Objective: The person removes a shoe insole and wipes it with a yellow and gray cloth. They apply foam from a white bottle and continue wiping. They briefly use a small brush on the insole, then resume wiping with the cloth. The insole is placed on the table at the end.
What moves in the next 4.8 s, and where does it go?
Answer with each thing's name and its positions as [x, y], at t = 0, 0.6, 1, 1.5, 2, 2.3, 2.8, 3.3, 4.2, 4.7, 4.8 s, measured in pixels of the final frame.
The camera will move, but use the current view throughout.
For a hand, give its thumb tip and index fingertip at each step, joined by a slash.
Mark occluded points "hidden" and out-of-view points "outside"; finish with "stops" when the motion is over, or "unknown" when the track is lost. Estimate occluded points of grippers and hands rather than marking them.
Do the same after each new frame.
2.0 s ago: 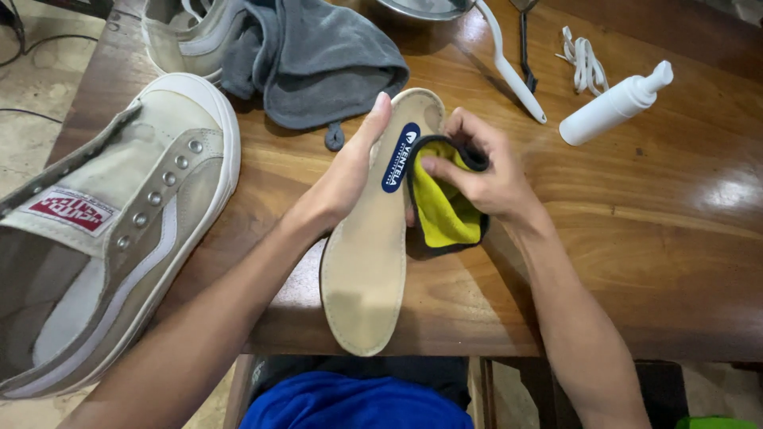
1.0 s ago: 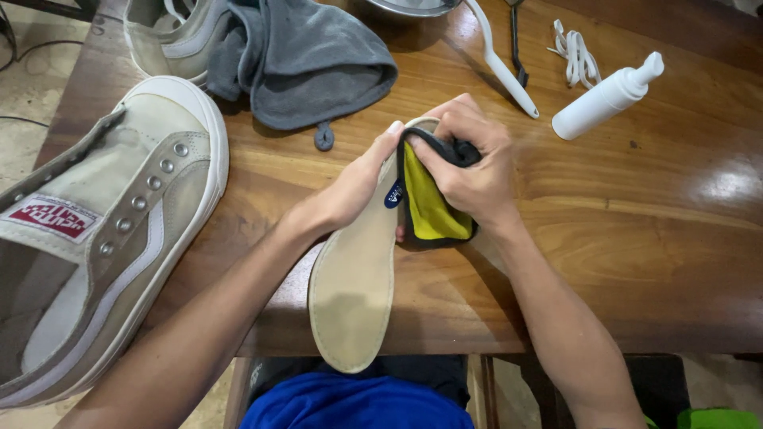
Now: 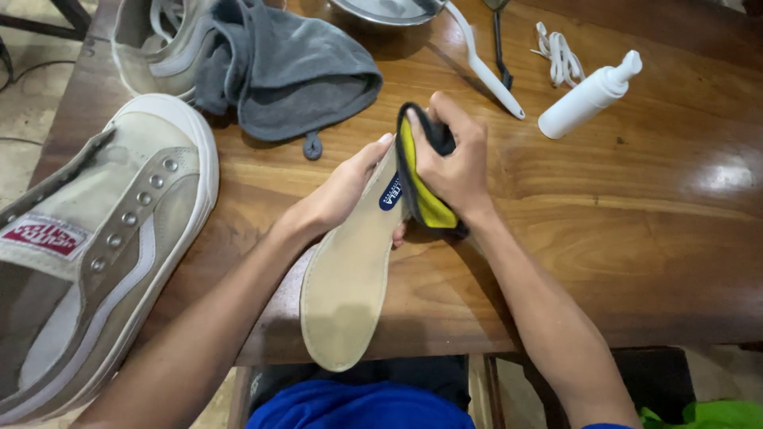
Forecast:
beige insole with blue logo: [361, 244] [357, 239] [358, 243] [360, 242] [357, 246] [362, 246] [360, 239] [360, 233] [375, 229] [374, 240] [375, 240]
yellow and gray cloth: [424, 176] [411, 211] [422, 182] [414, 185] [415, 193] [433, 174] [429, 180] [420, 178] [447, 192] stops
left hand: [390, 124]/[422, 182] [387, 123]/[407, 146] [401, 125]/[412, 135] [392, 135]/[401, 159] [387, 124]/[391, 147] [382, 126]/[398, 161] [378, 110]/[406, 165] [376, 107]/[413, 180] [383, 121]/[417, 182] [392, 131]/[421, 180] [394, 131]/[423, 177]
right hand: [411, 111]/[430, 141] [370, 164]/[389, 166] [408, 121]/[415, 133] [397, 126]/[402, 138] [389, 140]/[407, 148] [427, 107]/[432, 121] [414, 117]/[426, 125] [403, 119]/[415, 128] [427, 139]/[436, 118] [434, 147]/[420, 126] [433, 137]/[422, 123]

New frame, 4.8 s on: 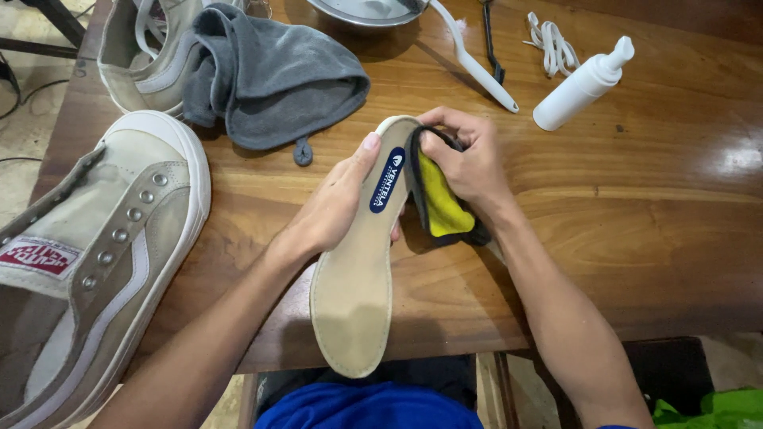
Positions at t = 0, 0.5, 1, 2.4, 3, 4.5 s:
yellow and gray cloth: [441, 192] [454, 186] [437, 194] [428, 199] stops
left hand: [376, 135]/[412, 180] [372, 126]/[412, 183] [378, 137]/[408, 191] [362, 125]/[412, 174] [359, 130]/[401, 161] [369, 124]/[388, 148]
right hand: [421, 138]/[409, 124] [435, 128]/[423, 108] [407, 139]/[418, 137] [405, 149]/[401, 126] [391, 157]/[412, 169] [393, 155]/[430, 172]

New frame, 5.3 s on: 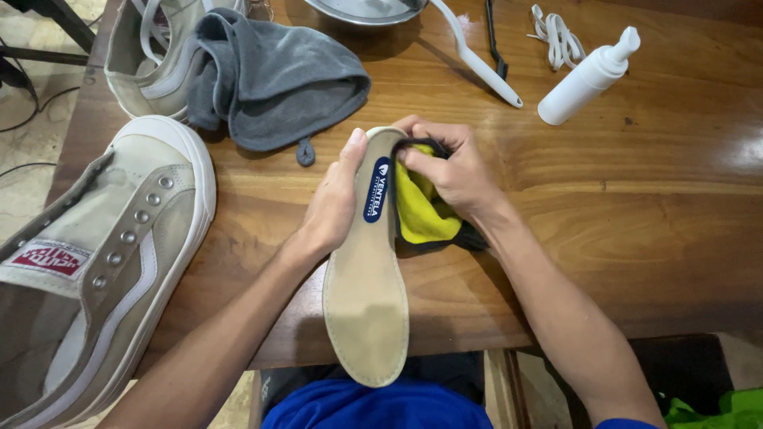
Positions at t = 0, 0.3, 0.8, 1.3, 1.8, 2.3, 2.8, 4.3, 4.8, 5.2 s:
beige insole with blue logo: [366, 255] [366, 257] [364, 254] [361, 253] [362, 250] [358, 242] [355, 242] [359, 249] stops
yellow and gray cloth: [424, 200] [427, 196] [423, 196] [427, 194] [431, 193] [439, 192] [426, 201] [451, 204] stops
white foam pump bottle: [587, 79] [587, 79] [587, 79] [587, 79] [587, 79] [587, 79] [587, 79] [430, 143] [419, 155] [421, 154]
left hand: [365, 119]/[390, 156] [367, 122]/[394, 156] [358, 129]/[405, 179] [364, 111]/[410, 177] [360, 125]/[401, 171] [343, 116]/[400, 165] [331, 111]/[398, 144] [333, 116]/[392, 161] [340, 120]/[398, 170] [341, 119]/[397, 171]
right hand: [393, 161]/[426, 170] [395, 147]/[420, 161] [388, 150]/[411, 162] [398, 147]/[432, 161] [398, 152]/[431, 164] [406, 144]/[408, 119] [394, 160]/[385, 123] [431, 169]/[402, 117] [428, 185]/[391, 133] [430, 183]/[394, 132]

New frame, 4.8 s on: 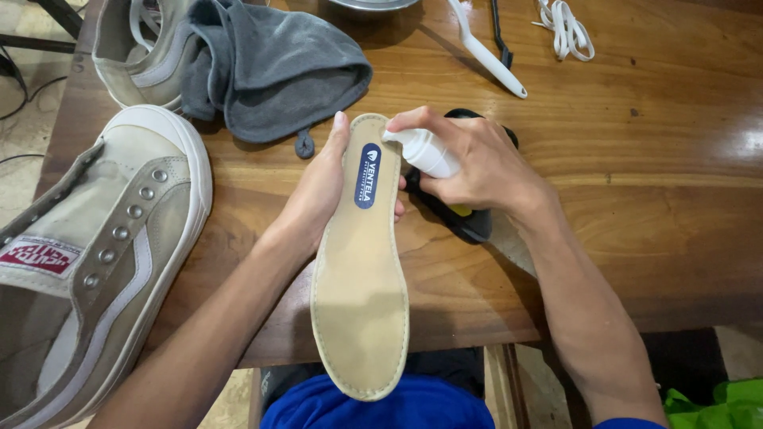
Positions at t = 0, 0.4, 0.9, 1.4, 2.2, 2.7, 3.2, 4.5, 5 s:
beige insole with blue logo: [361, 251] [361, 251] [364, 251] [363, 246] [368, 254] [369, 260] [368, 258] [366, 262] [361, 267]
yellow and gray cloth: [460, 203] [460, 203] [460, 203] [460, 203] [463, 176] [443, 190] [436, 202] stops
white foam pump bottle: [426, 150] [427, 149] [615, 56] [614, 86] stops
left hand: [342, 113]/[401, 164] [343, 111]/[401, 166] [347, 112]/[401, 161] [347, 111]/[403, 149] [361, 121]/[408, 171] [368, 128]/[410, 182] [373, 122]/[405, 169] [365, 129]/[401, 170] [380, 129]/[393, 168]
right hand: [433, 180]/[395, 126] [434, 179]/[398, 126] [593, 63]/outside [644, 26]/[643, 46] [461, 106]/[444, 98] [405, 137]/[400, 128] [388, 164]/[388, 130] [406, 161]/[436, 159] [397, 150]/[403, 148]

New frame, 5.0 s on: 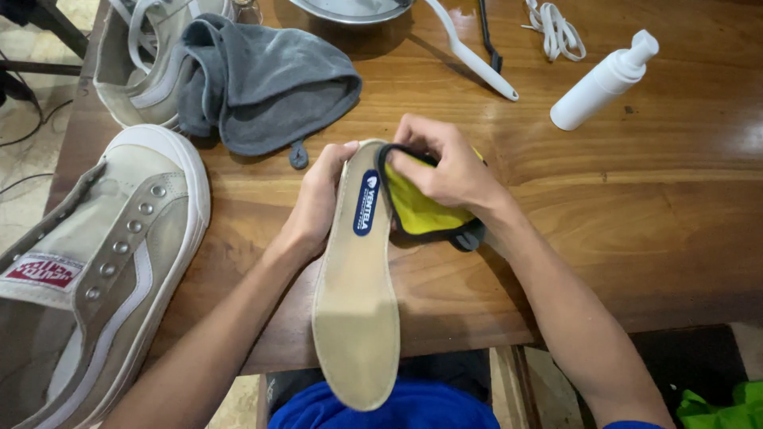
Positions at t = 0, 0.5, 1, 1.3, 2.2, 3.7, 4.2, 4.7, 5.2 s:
beige insole with blue logo: [356, 272] [351, 275] [354, 276] [353, 275] [363, 276] [361, 276] [342, 261] [341, 265] [360, 263]
yellow and gray cloth: [427, 200] [423, 198] [416, 204] [419, 208] [429, 211] [426, 178] [466, 185] [453, 184] [453, 184]
white-handled brush with gray head: [457, 45] [457, 45] [457, 45] [457, 45] [457, 45] [457, 45] [457, 45] [444, 14] outside
left hand: [370, 136]/[385, 174] [356, 137]/[378, 165] [363, 140]/[371, 149] [365, 138]/[370, 150] [354, 134]/[362, 151] [340, 142]/[370, 164] [315, 124]/[355, 170] [316, 118]/[363, 172] [339, 120]/[358, 175]
right hand: [388, 156]/[393, 153] [380, 159]/[416, 178] [374, 164]/[405, 184] [378, 169]/[382, 158] [380, 179]/[402, 189] [414, 94]/[419, 103] [456, 83]/[474, 132] [444, 30]/[434, 28] outside

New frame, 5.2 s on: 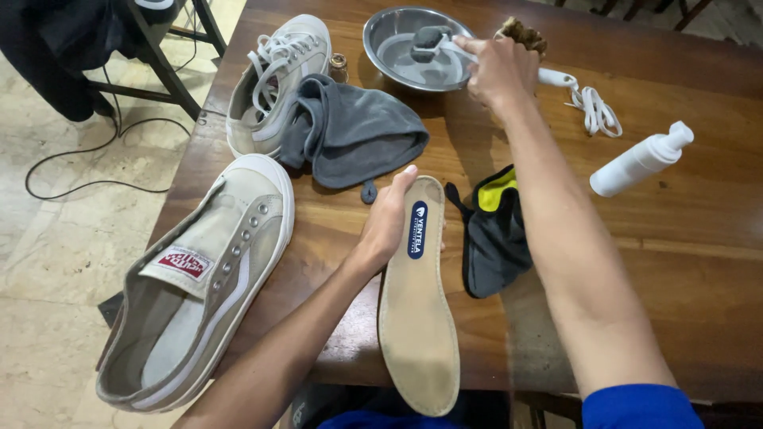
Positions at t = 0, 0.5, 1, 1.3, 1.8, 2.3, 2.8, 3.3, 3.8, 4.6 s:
beige insole with blue logo: [415, 292] [417, 294] [407, 288] [399, 298] [351, 320] [355, 323] [345, 317] [349, 325] stops
white-handled brush with gray head: [491, 60] [495, 61] [539, 178] [534, 188] [493, 214] [494, 206] [498, 217] [496, 233] [497, 219] [497, 226]
left hand: [413, 166]/[422, 213] [415, 168]/[429, 215] [401, 156]/[435, 207] [414, 164]/[405, 211] [401, 187]/[380, 214] [403, 190]/[385, 212] [396, 197]/[394, 201] [393, 214]/[387, 202] [387, 212]/[389, 205] [393, 211]/[391, 203]
right hand: [468, 67]/[458, 38] [481, 70]/[466, 44] [529, 185]/[518, 166] [516, 186]/[507, 171] [480, 221]/[455, 201] [474, 213]/[459, 193] [472, 223]/[465, 192] [463, 245]/[447, 224] [462, 225]/[450, 202] [467, 235]/[453, 215]

